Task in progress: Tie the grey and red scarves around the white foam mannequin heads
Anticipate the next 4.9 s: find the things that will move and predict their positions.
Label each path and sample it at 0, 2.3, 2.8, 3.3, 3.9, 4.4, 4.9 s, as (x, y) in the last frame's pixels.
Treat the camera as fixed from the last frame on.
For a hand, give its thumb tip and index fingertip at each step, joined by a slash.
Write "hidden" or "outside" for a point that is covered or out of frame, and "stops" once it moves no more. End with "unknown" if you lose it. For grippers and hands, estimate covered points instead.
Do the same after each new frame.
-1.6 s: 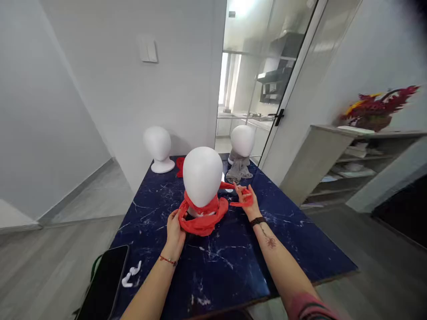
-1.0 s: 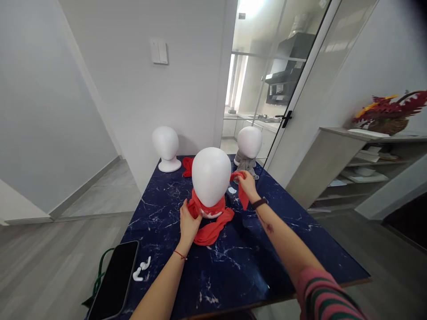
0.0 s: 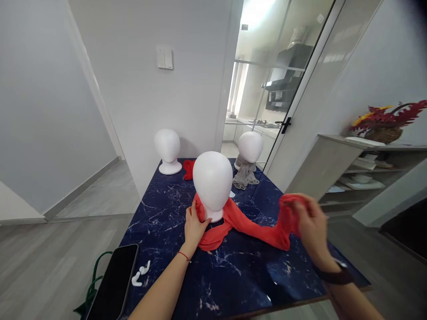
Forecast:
coral red scarf: hidden (277, 249) (261, 236) (246, 186) (205, 191) (193, 189) (195, 187)
white foam mannequin head: (213, 184) (213, 184) (212, 185) (158, 166) stops
left hand: (208, 218)/(195, 200) (211, 223)/(199, 199) (219, 203)/(202, 189) (169, 186)/(153, 173) (164, 184)/(149, 175) stops

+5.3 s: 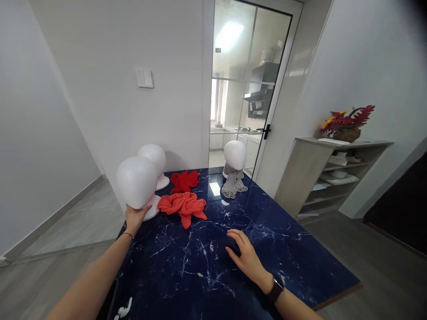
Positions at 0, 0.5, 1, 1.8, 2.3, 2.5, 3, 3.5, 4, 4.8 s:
white foam mannequin head: (235, 157) (235, 157) (235, 157) (235, 158) (235, 170) (234, 181) (208, 208) stops
grey scarf: (234, 183) (234, 183) (234, 183) (229, 181) (230, 189) (230, 212) (214, 264) (211, 270) (213, 263) (213, 246)
left hand: (151, 204)/(133, 199) (150, 208)/(135, 202) (203, 220)/(199, 206) (194, 215)/(189, 207) (199, 213)/(195, 203) (207, 215)/(203, 204) (198, 240)/(195, 223) (203, 245)/(199, 246) (205, 245)/(205, 243) (189, 240)/(189, 241)
right hand: (229, 247)/(226, 235) (231, 242)/(229, 233) (241, 195)/(241, 191) (233, 177)/(234, 176) (234, 193)/(236, 196) (233, 211)/(235, 214) (216, 242)/(213, 244) (217, 246)/(214, 238) (217, 242)/(215, 238) (239, 226)/(237, 227)

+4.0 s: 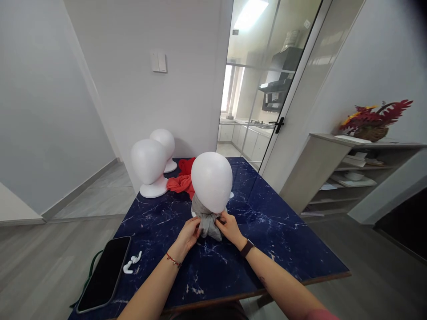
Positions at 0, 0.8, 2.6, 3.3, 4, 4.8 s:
grey scarf: (209, 224) (210, 214) (220, 228) (190, 170) (232, 212) (185, 155)
left hand: (205, 220)/(204, 218) (191, 214)/(191, 215) unknown
right hand: (216, 219)/(214, 216) (237, 207)/(235, 209) (247, 203)/(245, 197) (214, 138)/(209, 134) (249, 228)/(251, 217) (209, 132)/(204, 122)

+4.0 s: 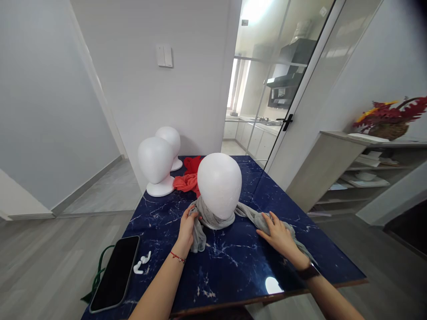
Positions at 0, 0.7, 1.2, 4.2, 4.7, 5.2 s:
white foam mannequin head: (219, 189) (219, 189) (219, 189) (150, 188) (151, 192) (151, 195)
grey scarf: (244, 214) (197, 155) (247, 254) (204, 222) (204, 216) (204, 216)
left hand: (198, 213)/(196, 204) (196, 213)/(193, 204) (197, 214)/(194, 205) (159, 208)/(154, 196) unknown
right hand: (259, 229)/(261, 219) (222, 131)/(217, 120) (267, 238)/(262, 225) (209, 221)/(207, 203) (204, 228)/(204, 206) (206, 224)/(205, 207)

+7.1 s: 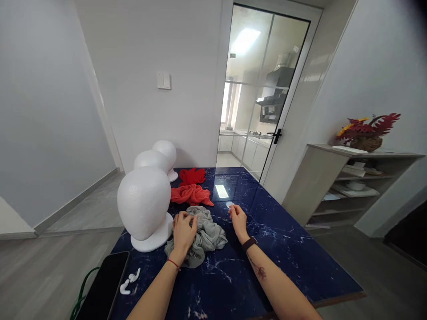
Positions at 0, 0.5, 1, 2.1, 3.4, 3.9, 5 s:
grey scarf: (200, 236) (193, 230) stops
left hand: (195, 217)/(195, 220) (202, 232)/(209, 237) (221, 247)/(228, 239) (221, 243)/(222, 258) (221, 242)/(224, 258) (222, 245)/(227, 259) (220, 243)/(224, 258)
right hand: (230, 206)/(227, 209) (235, 210)/(230, 211) (200, 246)/(195, 244) (200, 268)/(200, 275) (201, 266)/(198, 273) (199, 265)/(197, 273) unknown

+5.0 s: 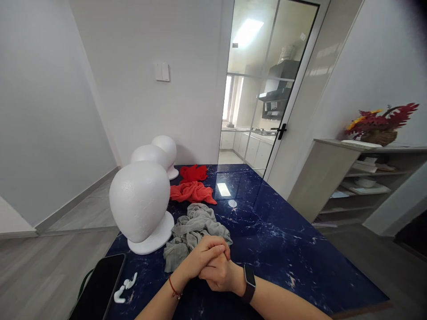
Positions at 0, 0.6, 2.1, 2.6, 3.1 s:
white foam mannequin head: (141, 205) (141, 205) (166, 193) (203, 201) (199, 201)
grey scarf: (194, 230) (194, 230) (276, 202) (257, 205) (251, 219)
left hand: (226, 245)/(230, 262) (204, 235)/(208, 233) (188, 226)/(176, 211) (209, 231)/(197, 214) (207, 230)/(194, 215)

